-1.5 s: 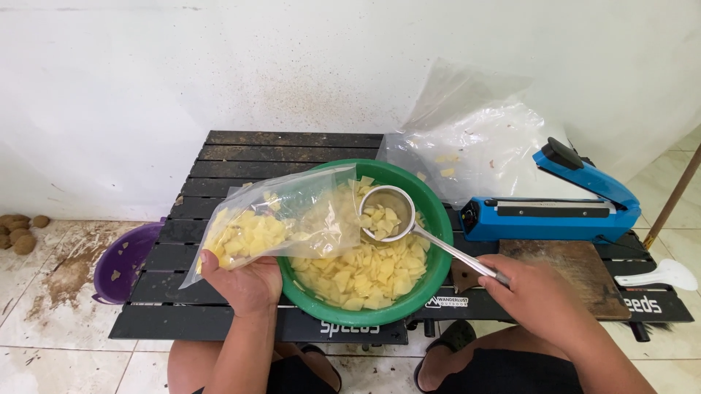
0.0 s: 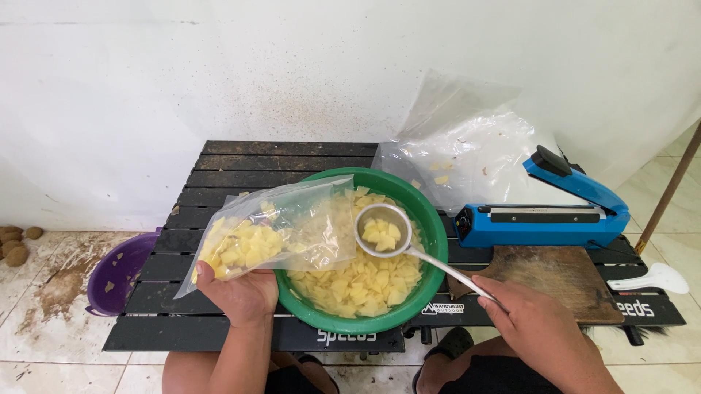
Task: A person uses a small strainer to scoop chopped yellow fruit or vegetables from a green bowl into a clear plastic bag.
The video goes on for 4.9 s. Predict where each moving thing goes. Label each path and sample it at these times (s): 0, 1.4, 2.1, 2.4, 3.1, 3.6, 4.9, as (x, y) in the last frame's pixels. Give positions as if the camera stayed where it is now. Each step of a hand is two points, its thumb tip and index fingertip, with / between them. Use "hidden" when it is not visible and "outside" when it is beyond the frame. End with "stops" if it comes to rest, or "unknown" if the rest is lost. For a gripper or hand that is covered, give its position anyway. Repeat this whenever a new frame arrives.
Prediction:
small metal strainer: (406, 246) (412, 235) (420, 220) (416, 239) (421, 228) (423, 231) (409, 256)
clear plastic bag of yellow pieces: (274, 231) (274, 231) (273, 231) (275, 230) (275, 231) (275, 232) (272, 245)
right hand: (481, 302)/(473, 276) (480, 299)/(475, 274) (489, 295)/(483, 266) (484, 301)/(476, 274) (490, 293)/(487, 272) (495, 296)/(491, 276) (484, 315)/(478, 292)

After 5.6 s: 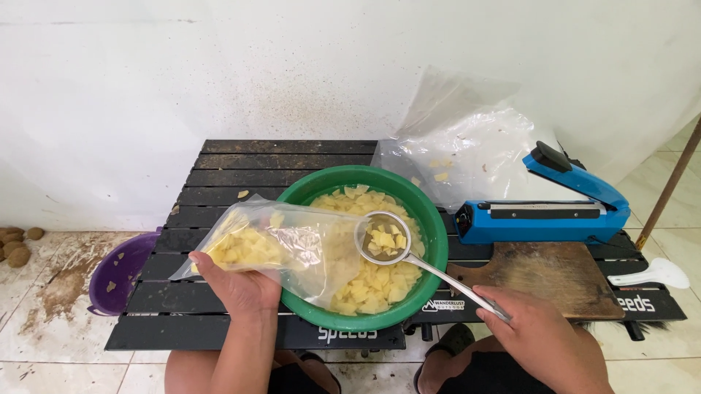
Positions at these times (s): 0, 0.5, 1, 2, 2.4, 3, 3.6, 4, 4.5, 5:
small metal strainer: (406, 255) (412, 243) (411, 226) (418, 221) (413, 240) (421, 227) (401, 252) (407, 251) (404, 252) (398, 254)
right hand: (482, 312)/(475, 290) (483, 306)/(475, 281) (482, 299)/(476, 274) (490, 294)/(485, 272) (486, 302)/(479, 281) (494, 296)/(487, 271) (473, 301)/(464, 282) (478, 300)/(471, 283) (476, 300)/(470, 280) (469, 304)/(462, 283)

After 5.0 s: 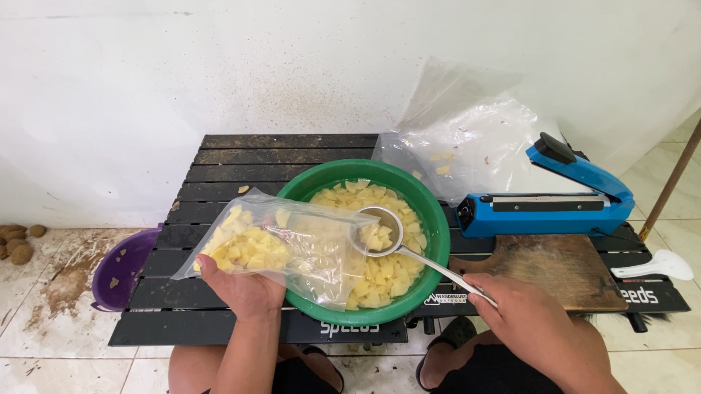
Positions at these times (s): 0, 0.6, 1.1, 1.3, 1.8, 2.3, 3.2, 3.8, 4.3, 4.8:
small metal strainer: (400, 247) (405, 248) (414, 234) (406, 240) (404, 244) (409, 241) (408, 238) (406, 245) (392, 241) (375, 237)
clear plastic bag of yellow pieces: (284, 242) (284, 241) (285, 243) (284, 243) (284, 241) (277, 243) (282, 240) (295, 254) (299, 236) (282, 235)
left hand: (200, 256)/(242, 200) (201, 254)/(241, 202) (203, 256)/(240, 204) (201, 257)/(240, 206) (203, 256)/(239, 204) (199, 262)/(230, 206) (228, 262)/(243, 214) (225, 279)/(246, 214) (267, 258)/(272, 217) (205, 258)/(250, 199)
right hand: (471, 298)/(465, 276) (482, 299)/(475, 279) (489, 297)/(484, 276) (480, 302)/(474, 283) (475, 305)/(470, 289) (480, 302)/(474, 279) (475, 301)/(473, 279) (431, 273)/(435, 225) (343, 195)/(337, 203) (358, 218)/(351, 199)

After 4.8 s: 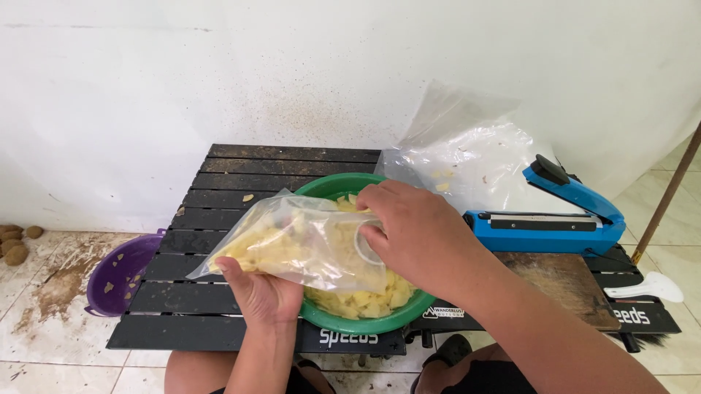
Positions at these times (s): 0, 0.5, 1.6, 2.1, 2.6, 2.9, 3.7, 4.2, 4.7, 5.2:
small metal strainer: (376, 244) (376, 244) (376, 244) (376, 244) (376, 244) (405, 255) (405, 255) (417, 237) (423, 230) (423, 231)
clear plastic bag of yellow pieces: (294, 243) (314, 251) (301, 249) (295, 246) (278, 239) (277, 240) (280, 243) stops
left hand: (222, 262)/(263, 208) (235, 304)/(253, 219) (293, 281)/(269, 219) (259, 274)/(272, 221) (257, 270)/(244, 224) (256, 270)/(246, 225) stops
right hand: (368, 229)/(361, 211) (399, 208)/(384, 190) (367, 240)/(366, 226) (357, 222)/(362, 195) (455, 313)/(458, 273) (469, 314)/(458, 290) (467, 320)/(459, 295) (478, 308)/(471, 283) (485, 304)/(480, 279) (485, 304)/(479, 279)

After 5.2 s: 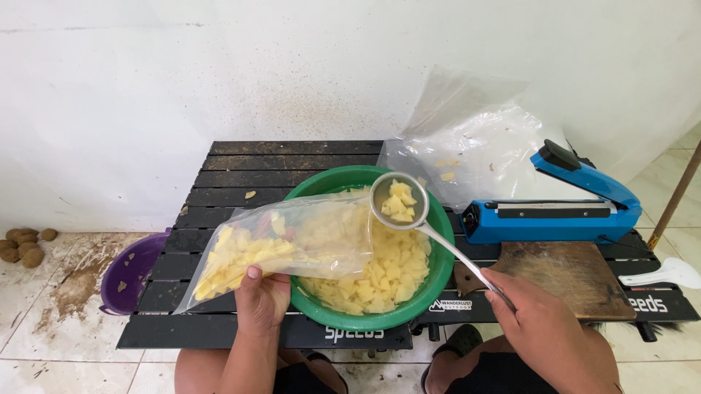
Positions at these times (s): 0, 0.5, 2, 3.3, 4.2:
small metal strainer: (421, 224) (419, 224) (418, 239) (425, 231) (430, 214)
right hand: (489, 296)/(483, 271) (486, 298)/(481, 271) (487, 301)/(481, 278) (492, 297)/(485, 286) (496, 292)/(493, 274)

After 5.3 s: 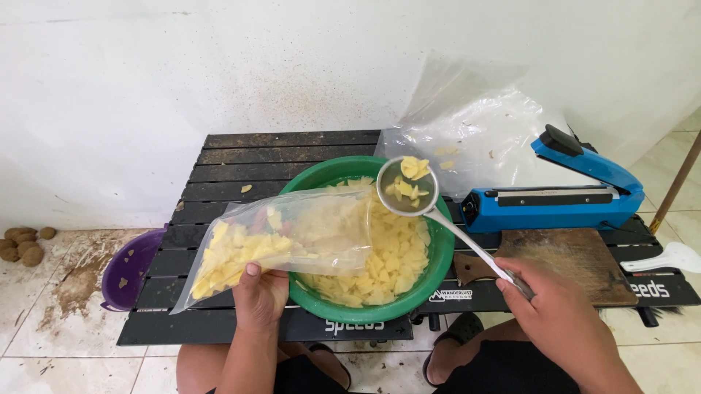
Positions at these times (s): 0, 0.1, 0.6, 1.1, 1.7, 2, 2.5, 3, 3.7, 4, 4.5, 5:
small metal strainer: (430, 210) (431, 213) (446, 221) (394, 236) (314, 218) (312, 216) (315, 216) (313, 215) (328, 214) (356, 211) (458, 196) (417, 204)
clear plastic bag of yellow pieces: (277, 238) (277, 236) (276, 238) (277, 239) (275, 228) (276, 227) (277, 224) (280, 223) (281, 227) (279, 230) stops
left hand: (254, 263)/(242, 217) (254, 263)/(242, 218) (257, 264)/(243, 217) (269, 265)/(244, 216) (261, 259)/(254, 225) (262, 257)/(260, 229) (261, 256)/(258, 228) (262, 255)/(264, 228) (261, 254)/(258, 226) (257, 254)/(255, 225) (241, 263)/(243, 225) (236, 264)/(240, 224)
right hand: (500, 281)/(493, 263) (501, 282)/(494, 262) (553, 287)/(540, 270) (507, 279)/(488, 259) (424, 275)/(401, 249) (421, 273)/(401, 251) (419, 272)/(403, 250) (422, 268)/(403, 252) (430, 269)/(418, 251) (457, 268)/(448, 253) (546, 282)/(539, 259) (483, 260)/(478, 239)

